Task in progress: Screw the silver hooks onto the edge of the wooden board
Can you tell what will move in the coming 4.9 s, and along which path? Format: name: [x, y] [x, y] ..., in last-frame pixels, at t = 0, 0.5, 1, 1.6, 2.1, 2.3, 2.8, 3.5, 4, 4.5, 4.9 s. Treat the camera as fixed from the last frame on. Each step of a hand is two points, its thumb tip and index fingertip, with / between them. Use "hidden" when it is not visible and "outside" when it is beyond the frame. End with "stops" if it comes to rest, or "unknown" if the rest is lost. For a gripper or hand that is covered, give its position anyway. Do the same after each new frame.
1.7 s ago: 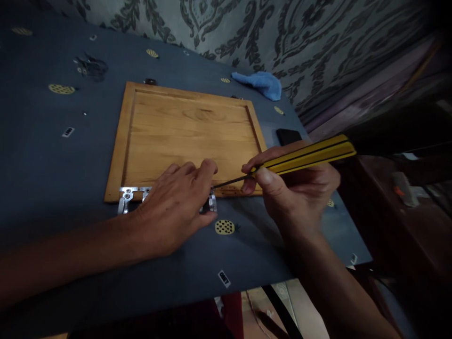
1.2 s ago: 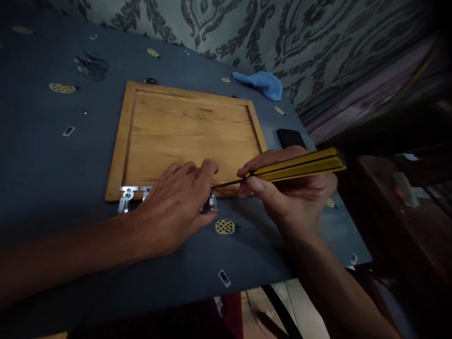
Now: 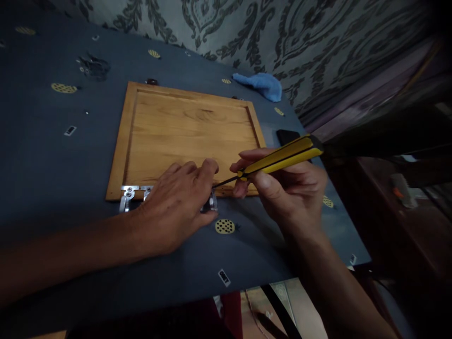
yellow and black screwdriver: [268, 164] [271, 166] [271, 165] [272, 165] [276, 169] [306, 164] [278, 165] [272, 167] [267, 167] [260, 165] [257, 164]
right hand: [251, 176]/[244, 156] [249, 177]/[246, 157] [251, 178]/[246, 155] [238, 180]/[242, 161] [238, 175]/[245, 186] [259, 169]/[265, 165] [243, 169]/[249, 172] [235, 182]/[237, 167] [224, 180]/[242, 171] [225, 181]/[237, 182] [237, 179]/[240, 179]

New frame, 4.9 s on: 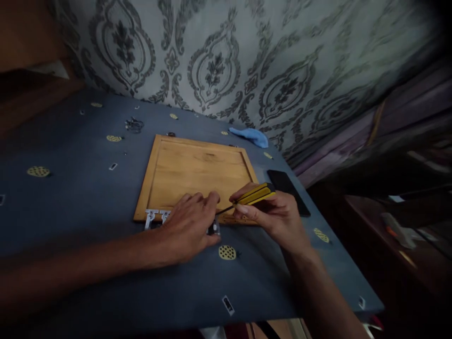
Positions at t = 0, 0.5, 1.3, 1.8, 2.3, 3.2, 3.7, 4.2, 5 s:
yellow and black screwdriver: [247, 199] [273, 193] [253, 201] [263, 197] [240, 186] [224, 181] stops
right hand: [233, 208]/[235, 208] [262, 187]/[261, 191] [233, 200]/[241, 203] [243, 188]/[253, 200] [239, 180]/[236, 181] [223, 224]/[213, 218] [202, 176]/[195, 175] [122, 158]/[123, 150] unknown

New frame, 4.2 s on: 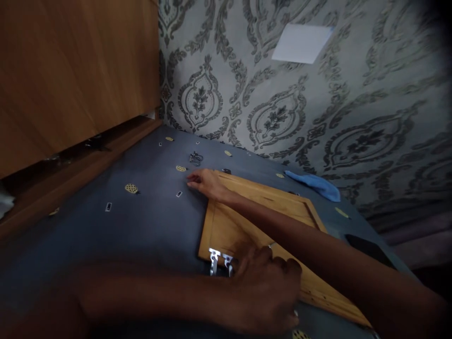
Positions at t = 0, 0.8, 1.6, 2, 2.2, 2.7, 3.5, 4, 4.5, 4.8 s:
left hand: [302, 322]/[292, 282] [301, 320]/[291, 275] [282, 307]/[286, 280] stops

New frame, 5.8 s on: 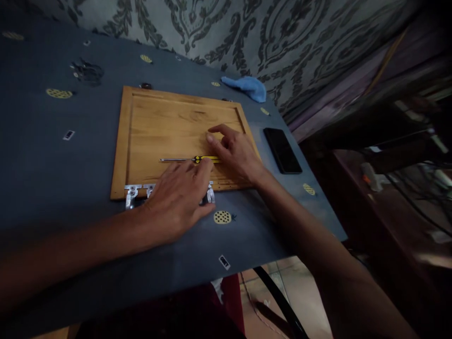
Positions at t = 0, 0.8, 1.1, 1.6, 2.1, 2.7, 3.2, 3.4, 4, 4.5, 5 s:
yellow and black screwdriver: [195, 160] [259, 146] [275, 165] [271, 165] [274, 167] [262, 157] [264, 157] [264, 157] [264, 156] [265, 160] [273, 166]
right hand: [206, 137]/[208, 135] [269, 136]/[271, 141] [314, 145]/[292, 151] [303, 148]/[283, 154] [293, 157]/[264, 169] [237, 162]/[240, 155] [248, 162]/[243, 155] [245, 164]/[244, 155] [241, 167]/[244, 146] [232, 174]/[239, 162] [235, 175]/[240, 171]

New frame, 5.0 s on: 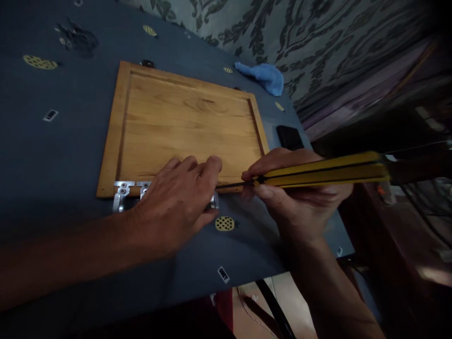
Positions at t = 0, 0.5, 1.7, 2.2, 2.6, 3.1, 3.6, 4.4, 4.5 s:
yellow and black screwdriver: [302, 175] [288, 163] [282, 166] [297, 171] [285, 170] [278, 158] [277, 165] [286, 168] [316, 160]
right hand: [251, 183]/[257, 177] [247, 167]/[250, 174] [235, 174]/[244, 182] [249, 172]/[249, 183] [239, 173]/[244, 178] [236, 170]/[244, 182] [223, 176]/[242, 174] [257, 175]/[260, 160] [295, 167]/[280, 156]

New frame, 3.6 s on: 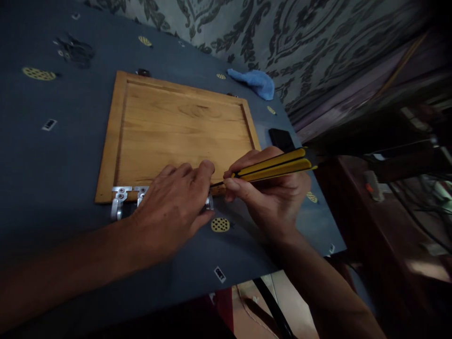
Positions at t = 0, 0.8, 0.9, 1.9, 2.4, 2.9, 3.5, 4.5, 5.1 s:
yellow and black screwdriver: [261, 169] [269, 172] [294, 165] [271, 170] [257, 160] [259, 170] [271, 172] [300, 166] [271, 169]
right hand: [215, 180]/[232, 178] [244, 179]/[247, 165] [276, 172]/[264, 162] [242, 180]/[245, 161] [225, 178]/[232, 169] [221, 180]/[237, 184] [260, 177]/[255, 160] [242, 194]/[242, 165] [257, 168]/[253, 167]

